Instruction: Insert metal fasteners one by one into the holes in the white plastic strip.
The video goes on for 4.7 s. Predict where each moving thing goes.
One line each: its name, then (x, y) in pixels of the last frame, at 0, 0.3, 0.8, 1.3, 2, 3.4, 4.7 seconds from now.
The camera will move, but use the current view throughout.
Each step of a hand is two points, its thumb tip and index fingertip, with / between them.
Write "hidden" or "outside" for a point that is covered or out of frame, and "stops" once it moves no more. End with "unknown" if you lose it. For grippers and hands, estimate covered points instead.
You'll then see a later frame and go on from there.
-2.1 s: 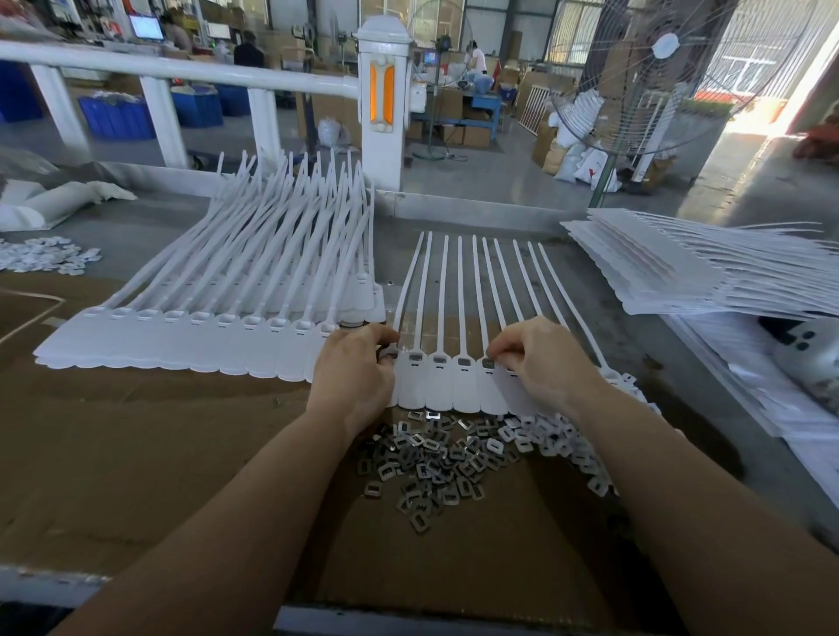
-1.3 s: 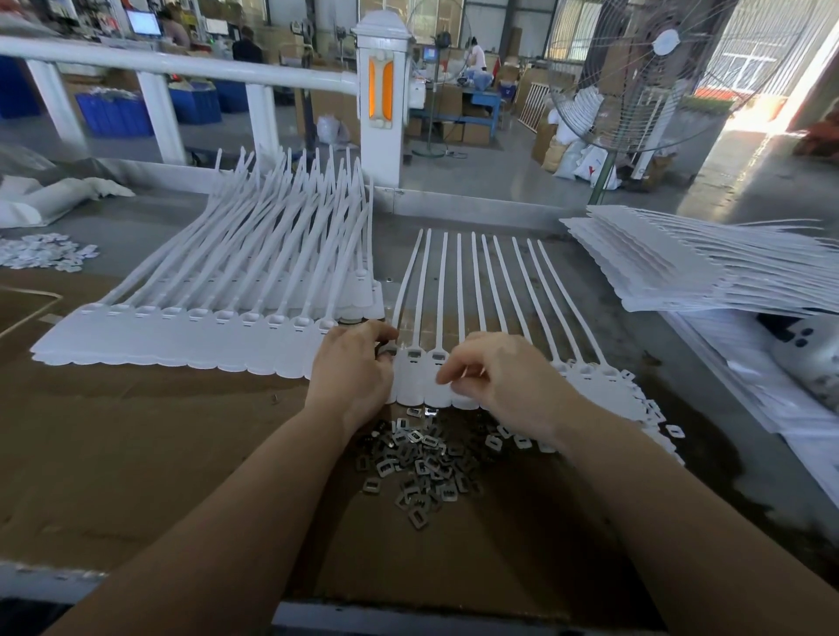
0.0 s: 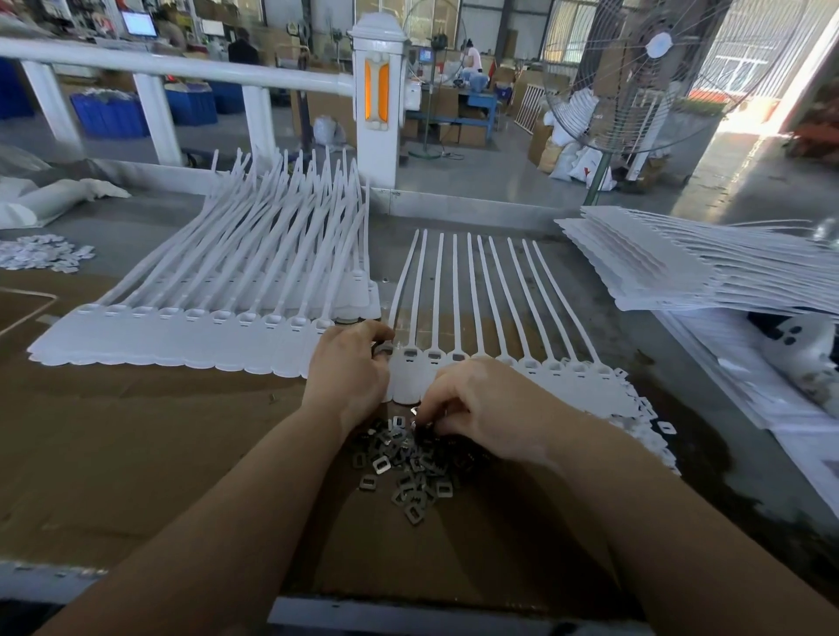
small metal fastener: hidden (395, 435) (413, 424) (520, 351) (507, 360) stops
right hand: (427, 419)/(402, 417) (396, 425)/(376, 425) (406, 410)/(391, 409) (524, 347)/(515, 349) (511, 348)/(502, 352) (539, 345)/(505, 348) (532, 349)/(508, 356)

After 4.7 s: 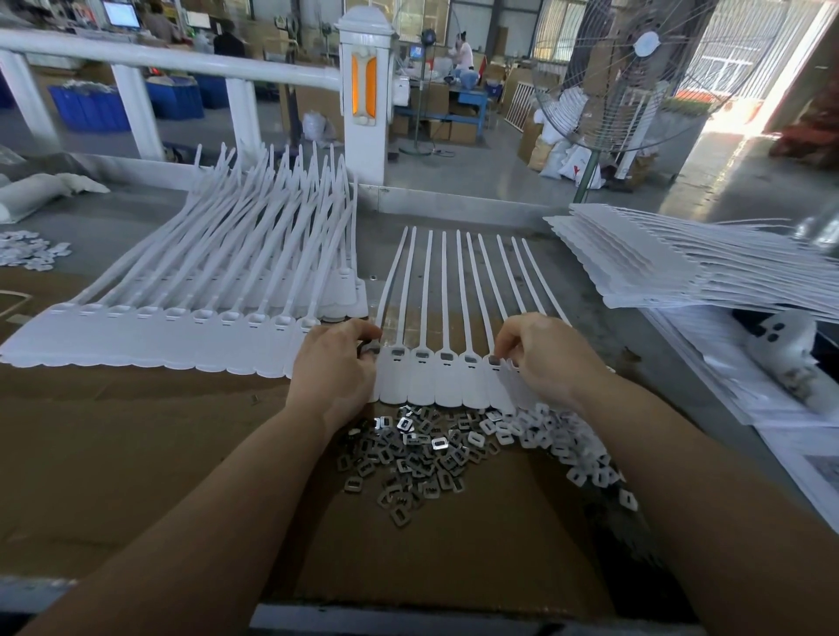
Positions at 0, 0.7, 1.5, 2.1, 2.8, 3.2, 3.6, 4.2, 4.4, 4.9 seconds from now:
small metal fastener: hidden hidden hidden hidden hidden (437, 439) (454, 401) (532, 352) stops
right hand: (521, 347)/(497, 354) (491, 348)/(489, 346) (501, 345)/(500, 350) (513, 345)/(495, 345) (438, 417)/(426, 413) (434, 432)/(418, 425) (453, 393)/(448, 398) (535, 346)/(526, 354) (534, 353)/(529, 358) (538, 350)/(523, 345)

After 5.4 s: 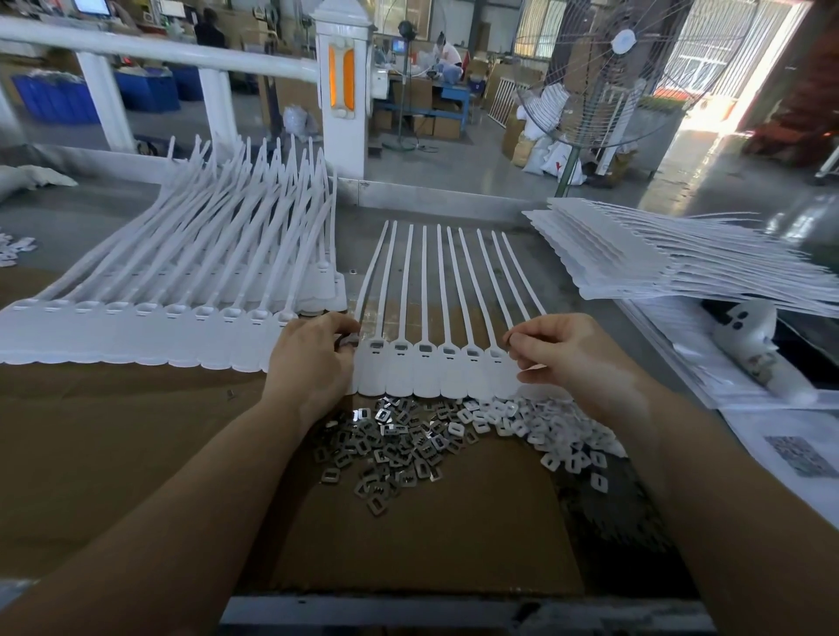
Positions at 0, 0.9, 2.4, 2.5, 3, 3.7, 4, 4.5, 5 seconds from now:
right hand: (509, 338)/(500, 340) (514, 351)/(506, 339) (504, 338)/(494, 347) (502, 341)/(494, 351) (506, 337)/(494, 338) (443, 399)/(427, 395) (436, 406)/(426, 400) (439, 393)/(424, 393) (444, 387)/(434, 383)

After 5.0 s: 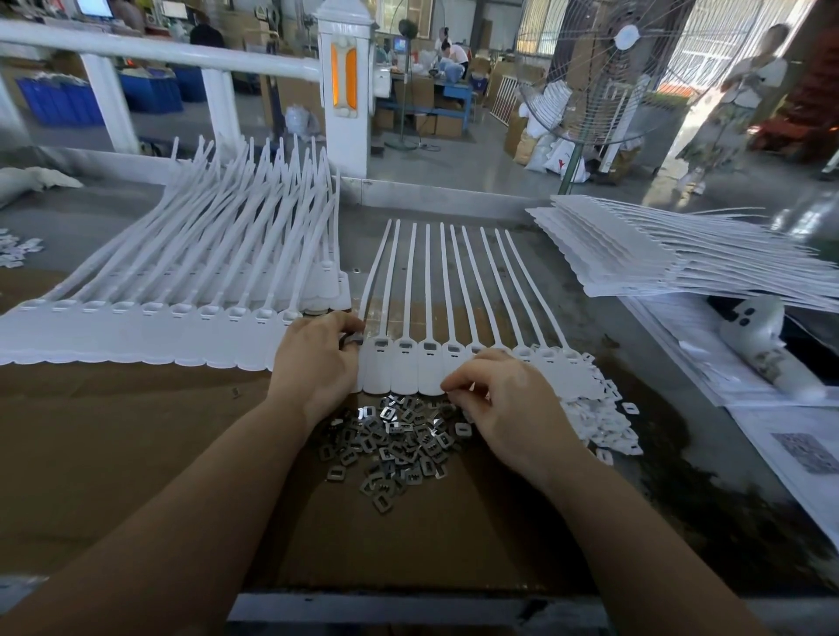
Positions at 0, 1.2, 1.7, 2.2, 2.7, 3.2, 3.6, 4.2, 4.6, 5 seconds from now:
small metal fastener: (446, 392) (462, 384) (470, 373) (477, 364) (529, 323) (523, 348) stops
right hand: (448, 385)/(438, 381) (464, 383)/(460, 380) (472, 378)/(463, 360) (478, 366)/(468, 357) (530, 318)/(525, 308) (527, 336)/(520, 344) (527, 337)/(521, 350) (534, 331)/(522, 335) (446, 386)/(431, 379) (423, 405)/(412, 399)

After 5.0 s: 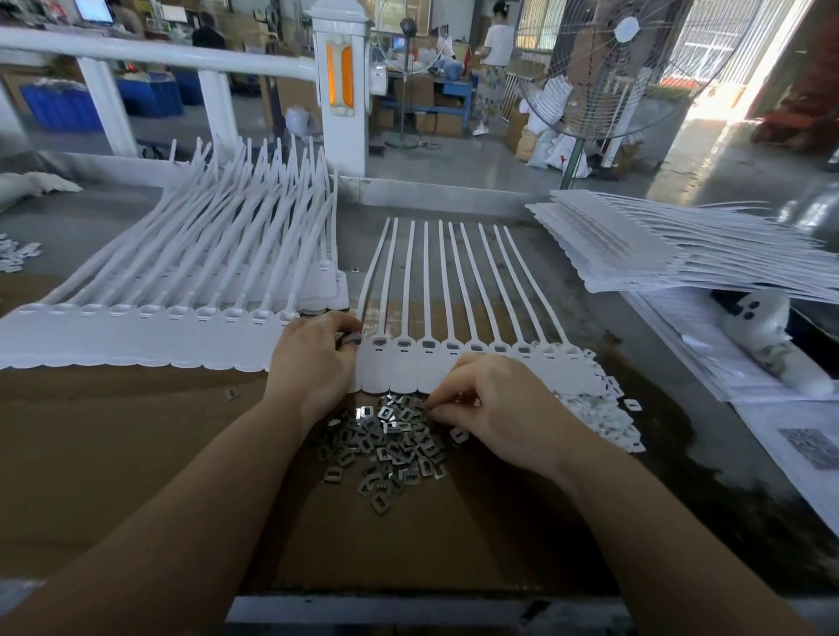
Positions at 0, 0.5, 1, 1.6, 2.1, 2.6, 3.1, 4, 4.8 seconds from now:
small metal fastener: hidden (430, 421) (516, 346) (546, 346) stops
small metal fastener: hidden hidden hidden hidden hidden hidden hidden (447, 404) (478, 364)
right hand: (424, 403)/(413, 398) (423, 416)/(421, 413) (513, 345)/(509, 336) (549, 338)/(542, 342) (553, 337)/(541, 342) (526, 324)/(510, 323) (450, 387)/(441, 383) (445, 396)/(446, 400) (482, 353)/(475, 363)

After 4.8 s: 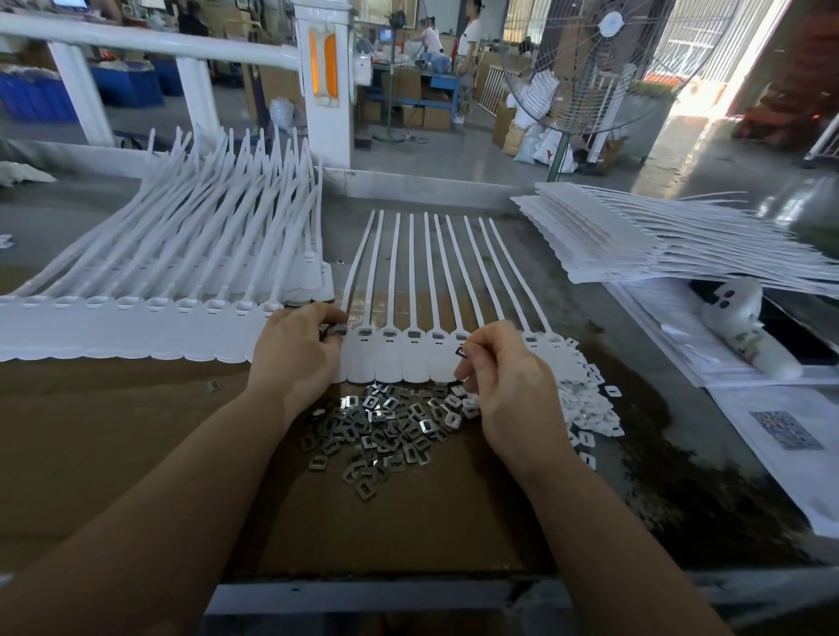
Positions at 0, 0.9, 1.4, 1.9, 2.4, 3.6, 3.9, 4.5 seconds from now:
small metal fastener: (461, 353) (465, 343) (495, 327) (555, 323) (554, 338) stops
small metal fastener: hidden hidden hidden hidden hidden (451, 420) (451, 421) (420, 344)
left hand: (334, 325)/(342, 310) (335, 324)/(343, 310) (334, 324)/(342, 310) (338, 324)/(343, 311) (336, 327)/(344, 311) (337, 324)/(342, 312) (337, 326)/(344, 310) (363, 321)/(367, 316)
right hand: (466, 342)/(460, 352) (472, 346)/(462, 346) (495, 329)/(490, 307) (558, 326)/(554, 321) (560, 336)/(552, 334) (449, 408)/(428, 399) (446, 417)/(425, 403) (425, 338)/(413, 341)

